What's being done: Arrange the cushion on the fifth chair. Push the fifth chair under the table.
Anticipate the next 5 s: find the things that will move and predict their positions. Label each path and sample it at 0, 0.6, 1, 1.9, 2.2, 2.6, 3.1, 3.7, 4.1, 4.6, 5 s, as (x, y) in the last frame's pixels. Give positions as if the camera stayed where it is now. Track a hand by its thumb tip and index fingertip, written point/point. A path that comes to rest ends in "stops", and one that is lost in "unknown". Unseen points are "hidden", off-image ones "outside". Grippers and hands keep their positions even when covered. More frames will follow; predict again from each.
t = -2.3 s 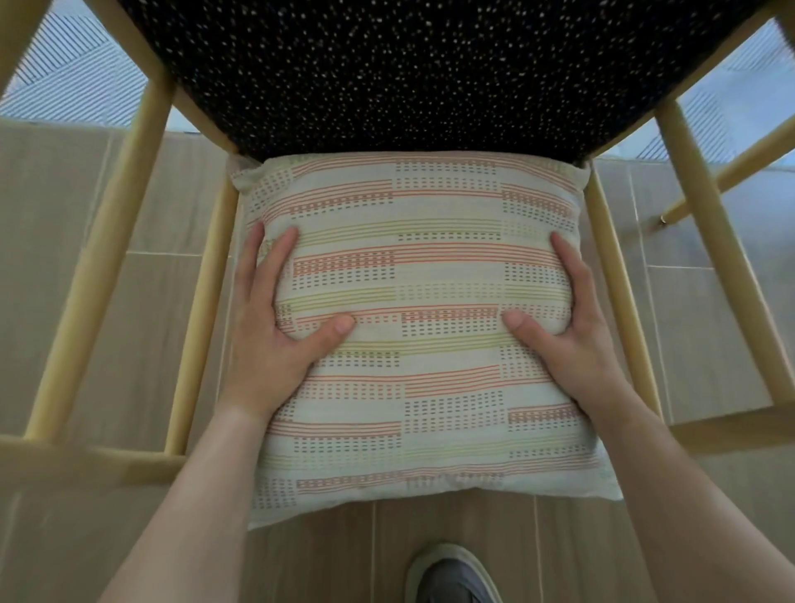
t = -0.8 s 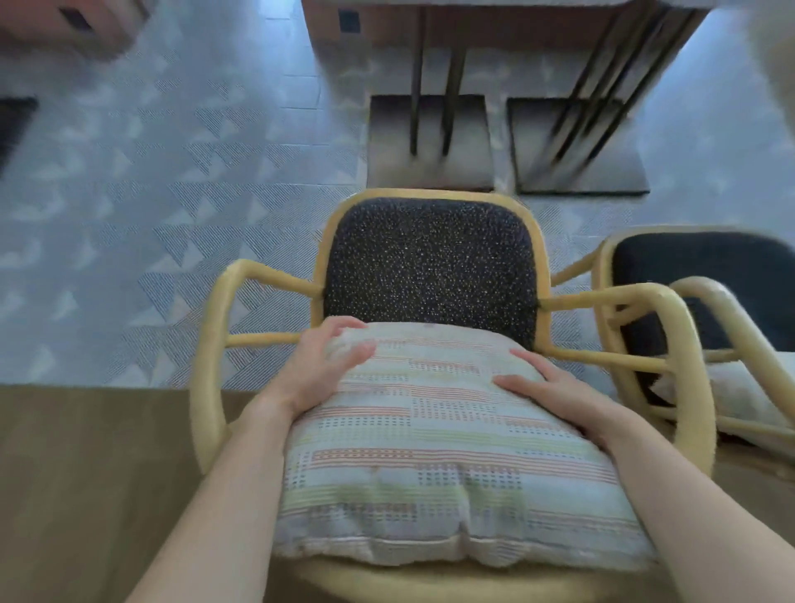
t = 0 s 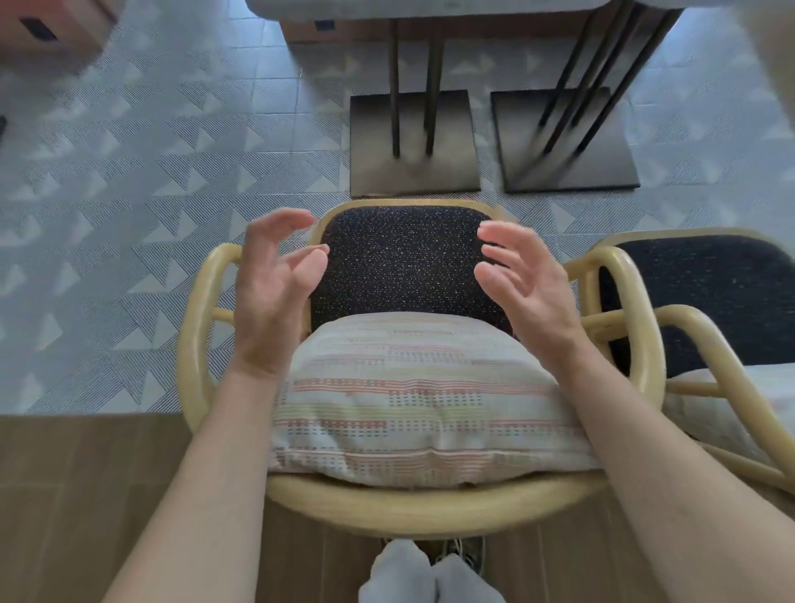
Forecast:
wooden armchair with dark seat: (708, 329) (708, 329) (708, 329) (708, 329) (714, 330) (703, 325) (722, 255) (717, 135) (684, 151) (665, 162) (665, 160)

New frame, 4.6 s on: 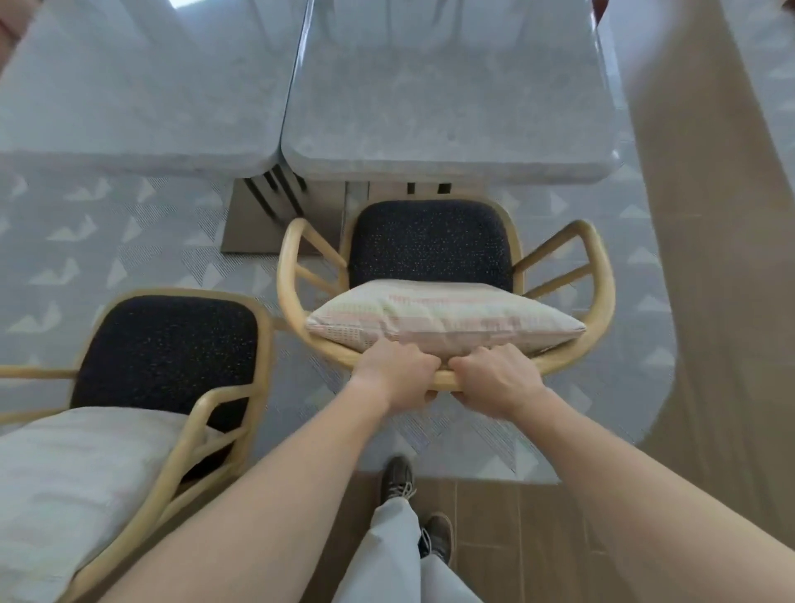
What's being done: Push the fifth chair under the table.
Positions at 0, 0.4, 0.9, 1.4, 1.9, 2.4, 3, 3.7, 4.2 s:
wooden armchair with dark seat: (434, 265) (434, 264) (434, 263) (434, 276) stops
left hand: (436, 378)/(427, 371) (439, 385)/(429, 375) (439, 388)/(432, 378) (430, 409)/(426, 396) (435, 410)/(429, 398) (444, 411)/(433, 406) (447, 416)/(441, 402) (454, 422)/(443, 412) (443, 421)/(434, 410)
right hand: (449, 381)/(456, 376) (449, 384)/(459, 376) (440, 387)/(457, 374) (444, 406)/(452, 396) (445, 408)/(453, 397) (452, 410)/(459, 401) (457, 416)/(463, 406) (465, 421)/(471, 412) (454, 420)/(458, 410)

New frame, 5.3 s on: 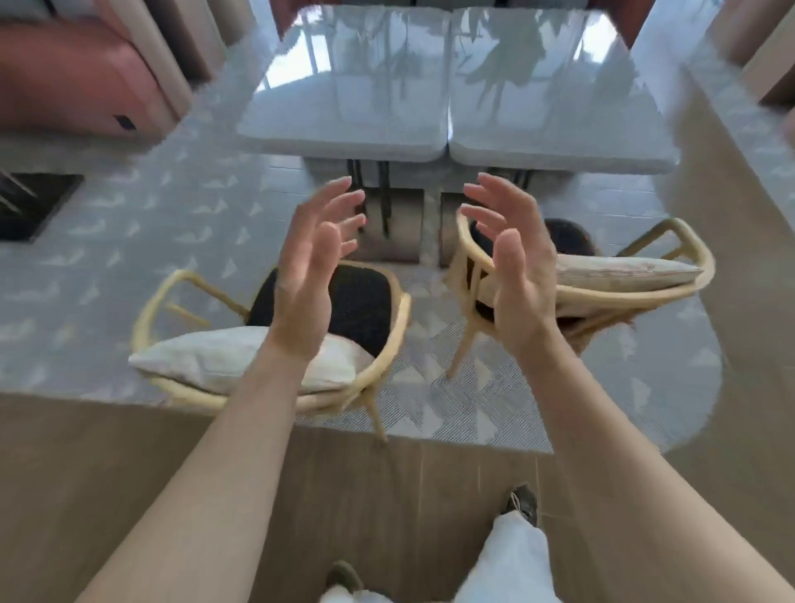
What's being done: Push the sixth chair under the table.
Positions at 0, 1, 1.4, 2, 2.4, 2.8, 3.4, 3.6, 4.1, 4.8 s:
wooden armchair with dark seat: (333, 323) (333, 323) (333, 323) (319, 314) (333, 269) (344, 252) (342, 231) (340, 226) (337, 220) (326, 229)
striped cushion: (242, 358) (242, 358) (242, 358) (286, 350) (313, 287) (327, 270) (328, 247) (326, 241) (326, 241) (314, 253)
left hand: (334, 214)/(351, 183) (8, 232)/(81, 207) (209, 420)/(225, 396) (228, 403)/(235, 399) (285, 319)/(278, 314) (303, 301)/(295, 296) (306, 276)/(302, 273) (307, 271)/(303, 268) (306, 272)/(304, 268) (300, 288)/(296, 285)
right hand: (501, 213)/(473, 189) (145, 239)/(178, 216) (216, 406)/(250, 396) (265, 404)/(269, 398) (302, 316)/(309, 317) (318, 299)/(325, 298) (319, 272)/(327, 273) (318, 268)/(325, 268) (320, 267)/(328, 268) (314, 285)/(322, 285)

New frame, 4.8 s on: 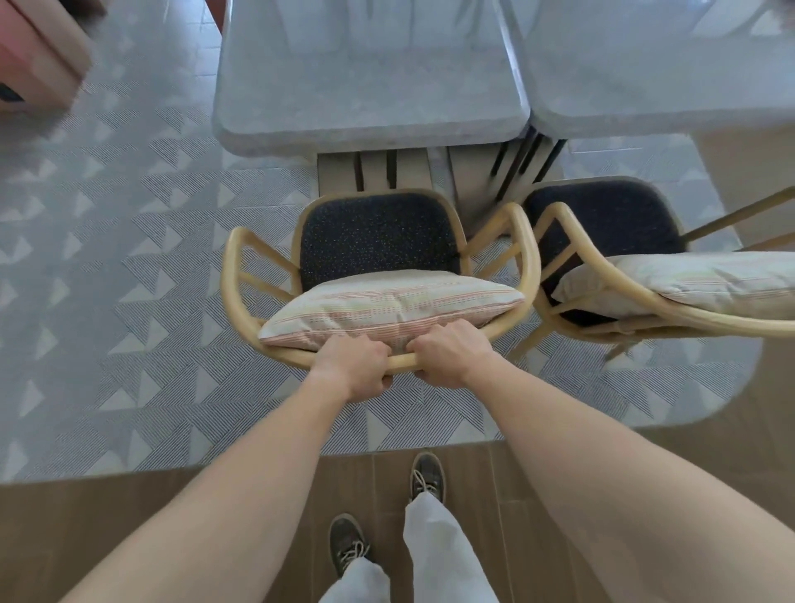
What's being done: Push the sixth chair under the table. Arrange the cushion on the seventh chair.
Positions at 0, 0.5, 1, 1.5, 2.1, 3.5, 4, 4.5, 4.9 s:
wooden armchair with dark seat: (381, 257) (358, 263) (391, 263) (392, 267) outside hidden hidden hidden hidden
striped cushion: (390, 308) (358, 315) (401, 313) (407, 311) outside hidden hidden hidden hidden
left hand: (391, 370)/(381, 363) (360, 377)/(348, 372) (401, 374)/(391, 367) (413, 376)/(396, 367) unknown
right hand: (411, 363)/(417, 357) (379, 367)/(386, 361) (421, 367)/(426, 362) (413, 379)/(429, 349) outside unknown

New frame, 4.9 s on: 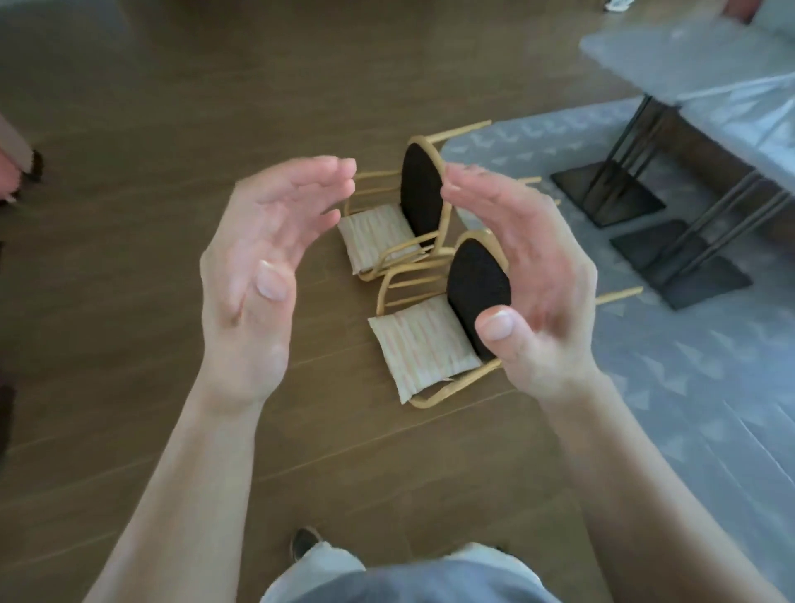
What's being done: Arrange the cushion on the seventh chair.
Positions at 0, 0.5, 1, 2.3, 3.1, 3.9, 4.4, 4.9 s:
wooden armchair with dark seat: (470, 305) (470, 305) (470, 305) (470, 305) (470, 305) (474, 314) (505, 265) (552, 238)
striped cushion: (425, 346) (425, 346) (425, 346) (425, 346) (420, 343) (423, 341) (435, 293) (494, 247)
left hand: (282, 228)/(330, 148) (194, 40)/(287, 39) outside (412, 279)/(430, 282) (415, 325)/(430, 314) (418, 322)/(430, 304) (436, 271)/(447, 256) (511, 212)/(507, 223)
right hand: (467, 281)/(453, 186) (316, 155)/(381, 103) (263, 40)/(334, 22) (416, 307)/(440, 308) (428, 344)/(447, 344) (435, 353)/(457, 360) (460, 305)/(484, 313) (531, 256)/(544, 278)

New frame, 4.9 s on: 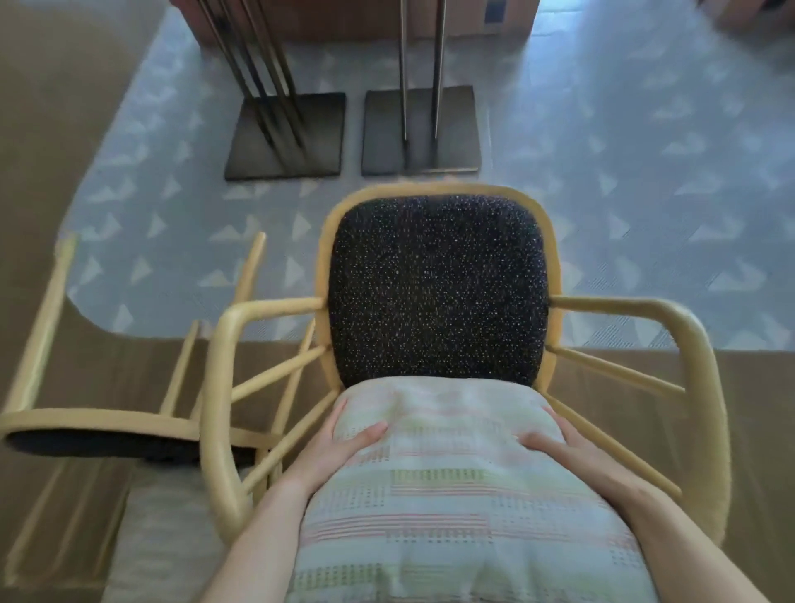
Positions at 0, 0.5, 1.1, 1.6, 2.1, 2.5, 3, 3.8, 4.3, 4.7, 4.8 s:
wooden armchair with dark seat: (437, 323) (459, 301) (463, 277) (458, 274) (458, 274) (458, 274) (458, 274) hidden hidden hidden hidden
striped cushion: (457, 504) (495, 436) (501, 352) (485, 326) (485, 326) (485, 326) (485, 326) hidden hidden hidden hidden
left hand: (388, 421)/(362, 384) (427, 367)/(399, 354) (417, 288)/(389, 293) (406, 181)/(406, 177) (304, 160)/(303, 131) unknown
right hand: (516, 433)/(526, 396) (546, 386)/(548, 368) (548, 312)/(544, 341) (541, 207)/(536, 192) (613, 192)/(586, 110) unknown

